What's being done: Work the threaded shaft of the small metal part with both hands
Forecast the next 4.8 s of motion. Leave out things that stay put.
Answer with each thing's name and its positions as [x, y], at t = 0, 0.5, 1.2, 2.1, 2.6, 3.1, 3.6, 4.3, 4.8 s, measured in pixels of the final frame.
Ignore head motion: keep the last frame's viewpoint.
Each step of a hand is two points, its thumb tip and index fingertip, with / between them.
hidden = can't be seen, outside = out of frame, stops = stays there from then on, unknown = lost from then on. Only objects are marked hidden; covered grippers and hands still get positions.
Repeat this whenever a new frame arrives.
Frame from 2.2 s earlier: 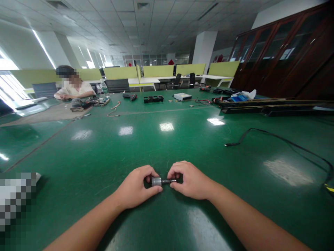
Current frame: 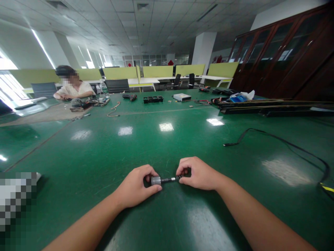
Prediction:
small black coil spring: [182, 176] [166, 180] [166, 180] [167, 180] [167, 180] [168, 180] [168, 179] [171, 180] [175, 178]
right hand: [182, 180]/[178, 178] [171, 186]/[162, 174] [170, 186]/[163, 177] [170, 187]/[163, 176] [167, 186]/[163, 179] [164, 185]/[161, 181] [164, 185]/[162, 182] [168, 185]/[166, 183] [171, 184]/[168, 179]

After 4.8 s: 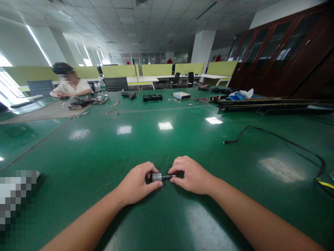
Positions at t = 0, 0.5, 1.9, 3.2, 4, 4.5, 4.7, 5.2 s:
small black coil spring: [175, 175] [183, 172] [166, 179] [167, 179] [169, 180] [172, 178] [176, 178] [180, 176]
right hand: [171, 180]/[169, 176] [181, 176]/[179, 175] [168, 184]/[165, 177] [165, 183]/[163, 182] [170, 183]/[167, 182] [173, 182]/[172, 181] [174, 182]/[174, 180] [179, 180]/[178, 178]

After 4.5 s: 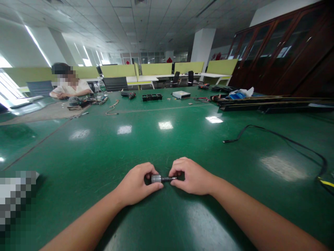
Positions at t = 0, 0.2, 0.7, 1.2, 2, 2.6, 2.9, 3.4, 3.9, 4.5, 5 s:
small black coil spring: [172, 178] [176, 178] [180, 176] [183, 175] [167, 179] [167, 180] [167, 181] [168, 180] [169, 180] [170, 181] [173, 180]
right hand: [172, 183]/[172, 181] [174, 182]/[174, 180] [179, 180]/[178, 179] [180, 180]/[179, 179] [174, 181]/[163, 171] [174, 181]/[163, 170] [171, 184]/[165, 177] [167, 185]/[163, 182] [167, 185]/[165, 183] [170, 186]/[168, 184] [174, 184]/[172, 182]

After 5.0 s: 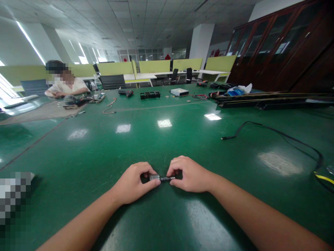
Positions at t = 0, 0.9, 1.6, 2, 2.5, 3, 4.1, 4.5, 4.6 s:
small black coil spring: [170, 178] [182, 172] [164, 178] [164, 179] [164, 179] [165, 179] [167, 179] stops
left hand: [159, 181]/[157, 180] [159, 181]/[157, 180] [158, 182]/[156, 180] [158, 184]/[156, 180] stops
right hand: [172, 182]/[170, 180] [179, 177]/[178, 175] [169, 183]/[159, 173] [169, 185]/[161, 174] [168, 185]/[162, 178] [165, 185]/[161, 181] [165, 183]/[165, 182] [168, 184]/[167, 181] [168, 183]/[168, 181]

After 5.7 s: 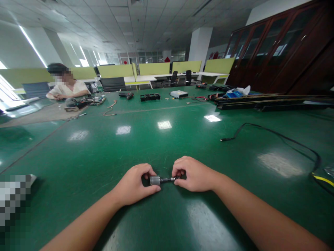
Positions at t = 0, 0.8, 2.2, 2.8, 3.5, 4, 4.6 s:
small black coil spring: [177, 178] [165, 181] [164, 180] [165, 178] stops
right hand: [177, 182]/[175, 181] [171, 185]/[161, 176] [169, 187]/[161, 178] [167, 186]/[162, 179] [165, 184]/[162, 178] [163, 182]/[162, 178] [165, 181]/[162, 178]

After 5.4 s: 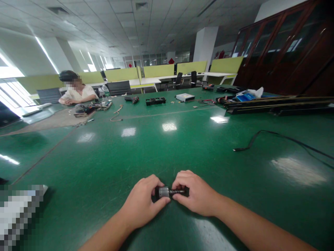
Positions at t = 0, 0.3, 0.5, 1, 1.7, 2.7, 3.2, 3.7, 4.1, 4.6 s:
small black coil spring: [177, 191] [178, 191] [178, 190] [177, 187] [186, 183] [170, 186] [170, 186] [171, 187] stops
left hand: [167, 200]/[163, 193] [166, 200]/[163, 193] [166, 199]/[162, 193] [162, 196]/[162, 189] [162, 194]/[161, 188] [163, 194]/[160, 188] [162, 194]/[160, 187] [163, 194]/[161, 188] [164, 197]/[162, 187] [165, 196]/[162, 189]
right hand: [176, 196]/[175, 194] [177, 197]/[176, 194] [178, 193]/[177, 192] [178, 191]/[176, 190] [184, 186]/[182, 185] [180, 188]/[171, 176] [179, 192]/[170, 181] [178, 190]/[172, 185] [173, 194]/[168, 189] [173, 191]/[169, 189]

